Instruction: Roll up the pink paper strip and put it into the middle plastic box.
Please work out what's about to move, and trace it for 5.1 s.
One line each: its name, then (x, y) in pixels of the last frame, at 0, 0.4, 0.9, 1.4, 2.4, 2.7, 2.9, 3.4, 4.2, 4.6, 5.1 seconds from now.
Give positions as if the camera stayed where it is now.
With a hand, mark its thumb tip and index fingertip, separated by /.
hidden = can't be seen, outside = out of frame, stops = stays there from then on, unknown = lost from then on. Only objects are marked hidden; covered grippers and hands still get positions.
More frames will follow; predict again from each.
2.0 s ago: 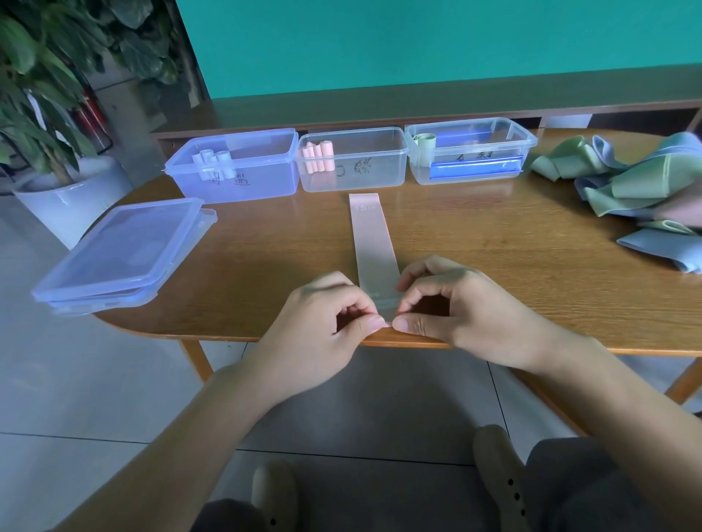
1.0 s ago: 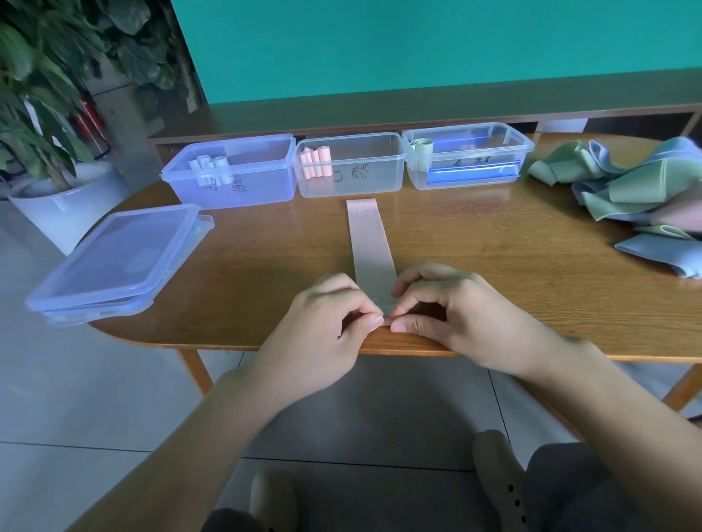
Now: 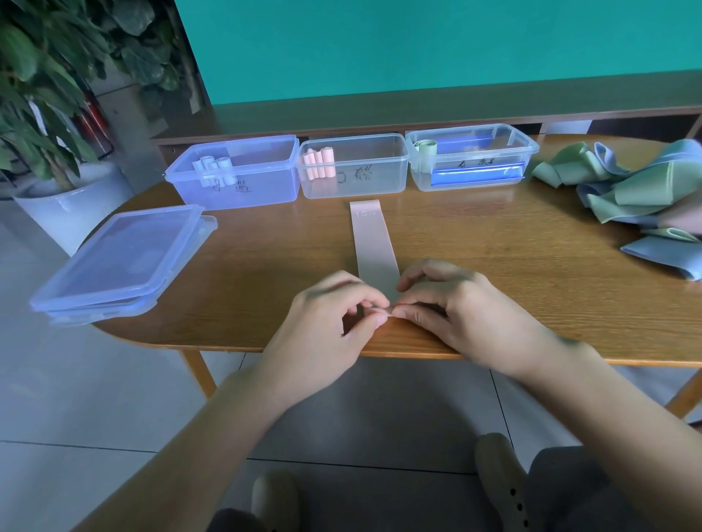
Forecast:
pink paper strip: (374, 253) (374, 252) (373, 250) (373, 245) (371, 238) (370, 238) (370, 236) (370, 231) (368, 224) stops
left hand: (381, 315)/(385, 307) (381, 304)/(384, 303) (381, 299)/(380, 299) (378, 289)/(381, 279) (371, 276)/(377, 276) (364, 271)/(372, 267) (371, 264)/(372, 258) (370, 257)/(369, 259) (364, 242)/(373, 240) (378, 235)/(373, 236) (373, 240)/(372, 225)
right hand: (400, 307)/(391, 310) (399, 307)/(394, 304) (401, 291)/(393, 294) (395, 287)/(391, 285) (388, 273)/(384, 273) (391, 272)/(382, 266) (389, 268)/(381, 265) (390, 259)/(379, 255) (385, 251)/(380, 244) (383, 233)/(378, 231) (381, 241)/(377, 233)

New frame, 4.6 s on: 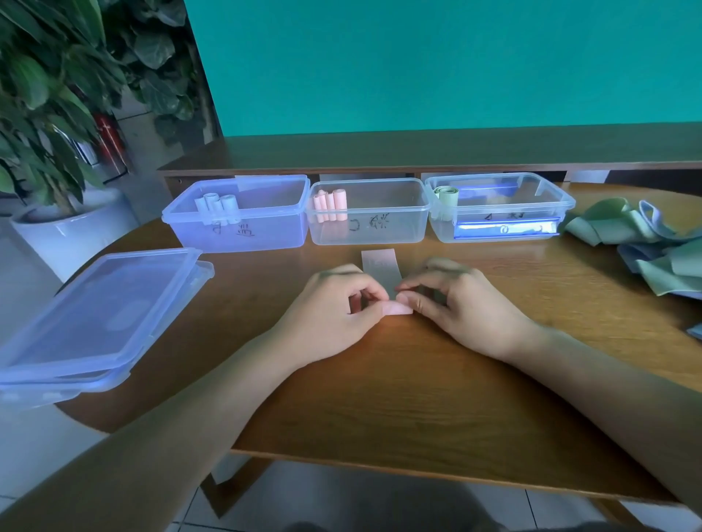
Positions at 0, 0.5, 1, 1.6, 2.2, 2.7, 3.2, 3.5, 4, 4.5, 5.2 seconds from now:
pink paper strip: (384, 283) (384, 280) (384, 276) (382, 270) (378, 266) (379, 258) (378, 249) (376, 248) (375, 252) (382, 226) (363, 204)
left hand: (397, 302)/(391, 300) (391, 306)/(389, 287) (387, 293)/(388, 282) (382, 277)/(385, 261) (377, 272)/(380, 253) (372, 257)/(376, 242) (373, 250)/(374, 230) (369, 250)/(370, 232) (377, 254)/(375, 236) (377, 230)/(379, 227) (340, 204)/(331, 189)
right hand: (403, 298)/(396, 293) (400, 307)/(395, 296) (402, 297)/(393, 287) (398, 281)/(391, 272) (396, 270)/(388, 261) (396, 264)/(387, 249) (390, 256)/(391, 241) (392, 248)/(389, 239) (392, 245)/(388, 240) (397, 223)/(393, 218) (362, 191)/(368, 196)

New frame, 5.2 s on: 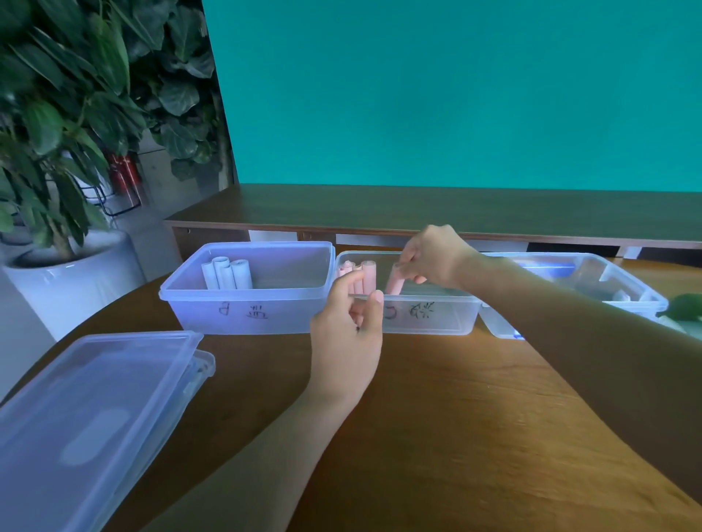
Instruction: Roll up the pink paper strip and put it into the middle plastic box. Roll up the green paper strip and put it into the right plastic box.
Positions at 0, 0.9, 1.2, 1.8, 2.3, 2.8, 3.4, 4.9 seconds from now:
green paper strip: (684, 313) (684, 313) (684, 313) (684, 313) (684, 313) (684, 313) (701, 334) (439, 441)
left hand: (377, 292)/(366, 270) (377, 297)/(370, 272) (379, 295)/(371, 272) (388, 300)/(377, 272) (542, 400)/(527, 354) outside outside (313, 432)/(307, 401)
right hand: (397, 267)/(402, 271) (388, 264)/(396, 272) (385, 265)/(394, 269) (422, 264)/(426, 260) (651, 383)/(651, 400) outside outside (608, 446)/(584, 395)

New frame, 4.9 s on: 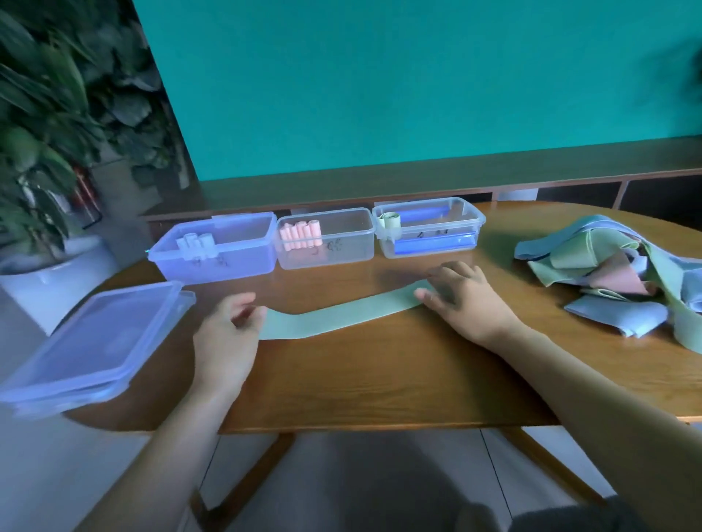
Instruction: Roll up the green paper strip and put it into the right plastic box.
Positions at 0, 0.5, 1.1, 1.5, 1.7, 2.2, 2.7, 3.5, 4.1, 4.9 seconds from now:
green paper strip: (342, 315) (349, 315) (362, 276) (349, 302) (326, 319) (330, 323) (328, 326) stops
left hand: (257, 308)/(254, 296) (261, 310)/(248, 291) (275, 267)/(279, 257) (286, 255)/(281, 249) (288, 265)/(280, 249) (316, 256)/(312, 243) (307, 318)/(310, 310) (333, 397)/(332, 362) (337, 398)/(338, 391) (331, 381)/(326, 380)
right hand: (419, 289)/(421, 272) (424, 285)/(425, 267) (428, 286)/(432, 281) (387, 334)/(374, 319) (367, 345)/(354, 326) (328, 330)/(327, 321) (350, 340)/(345, 331) (351, 364)/(350, 357) (350, 388)/(350, 379) (354, 385)/(363, 389)

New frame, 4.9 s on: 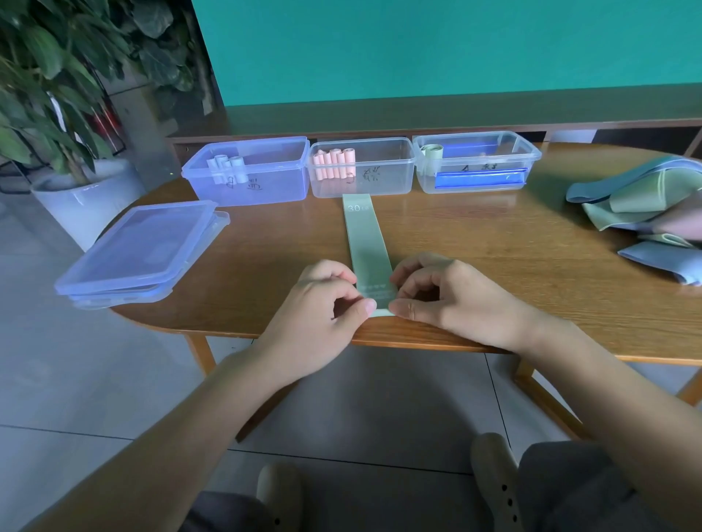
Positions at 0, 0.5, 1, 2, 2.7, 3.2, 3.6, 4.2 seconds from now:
green paper strip: (367, 251) (367, 251) (367, 251) (365, 249) (367, 244) (366, 241) (365, 239) (363, 233)
left hand: (369, 300)/(362, 301) (366, 305)/(375, 308) (373, 310)/(372, 309) (370, 299)/(371, 294) (369, 286)/(374, 287) (364, 287)/(364, 276) (362, 275)/(367, 271) (367, 276)/(370, 266)
right hand: (392, 306)/(399, 312) (392, 307)/(389, 301) (389, 318)/(385, 310) (385, 301)/(387, 296) (385, 287)/(383, 283) (387, 282)/(382, 279) (386, 281)/(382, 274) (385, 269)/(380, 262)

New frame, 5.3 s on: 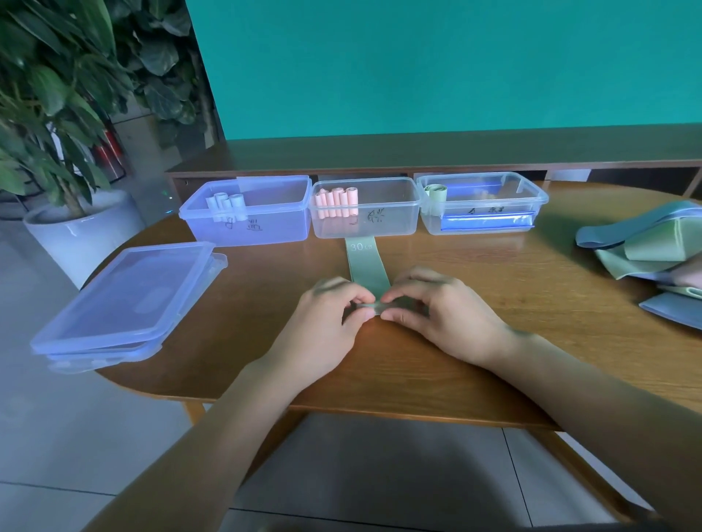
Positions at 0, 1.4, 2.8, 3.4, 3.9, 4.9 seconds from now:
green paper strip: (369, 274) (369, 266) (362, 292) (360, 290) stops
left hand: (370, 306)/(373, 299) (364, 292)/(367, 275) (356, 323)/(364, 303) (349, 318)/(358, 301) (347, 307)/(359, 304) (354, 309)/(357, 284)
right hand: (386, 312)/(382, 300) (385, 294)/(375, 276) (388, 311)/(365, 306) (377, 279)/(358, 276) (367, 266)/(351, 258) (375, 272)/(365, 271)

